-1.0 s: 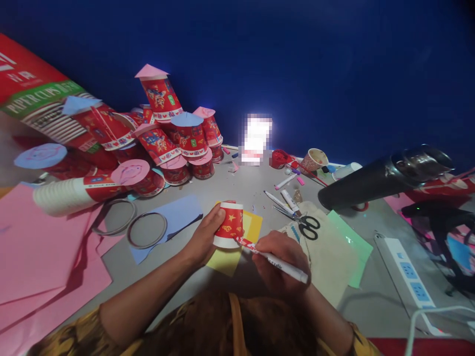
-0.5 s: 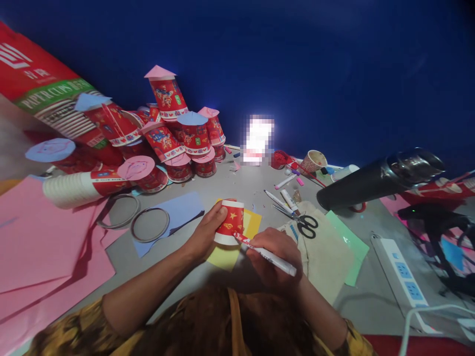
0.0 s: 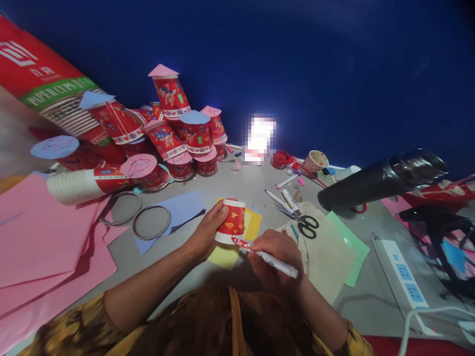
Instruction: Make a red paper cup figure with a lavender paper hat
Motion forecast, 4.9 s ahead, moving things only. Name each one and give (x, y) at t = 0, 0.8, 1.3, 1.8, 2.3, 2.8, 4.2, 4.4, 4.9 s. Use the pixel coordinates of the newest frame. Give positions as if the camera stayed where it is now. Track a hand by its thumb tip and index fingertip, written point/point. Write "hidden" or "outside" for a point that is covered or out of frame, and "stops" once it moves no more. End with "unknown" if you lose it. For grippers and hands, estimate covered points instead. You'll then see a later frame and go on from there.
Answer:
white marker with red tip: (269, 258) (268, 260) (269, 260) (276, 255) (279, 254) (279, 253) (281, 253) (280, 253) (279, 259)
right hand: (252, 253)/(251, 255) (251, 255)/(250, 258) (252, 253)/(249, 253) (259, 247)/(255, 248) (262, 244)/(258, 245) (263, 241)/(259, 245) (264, 242)/(260, 249) (264, 241)/(260, 247) (261, 249)/(258, 253)

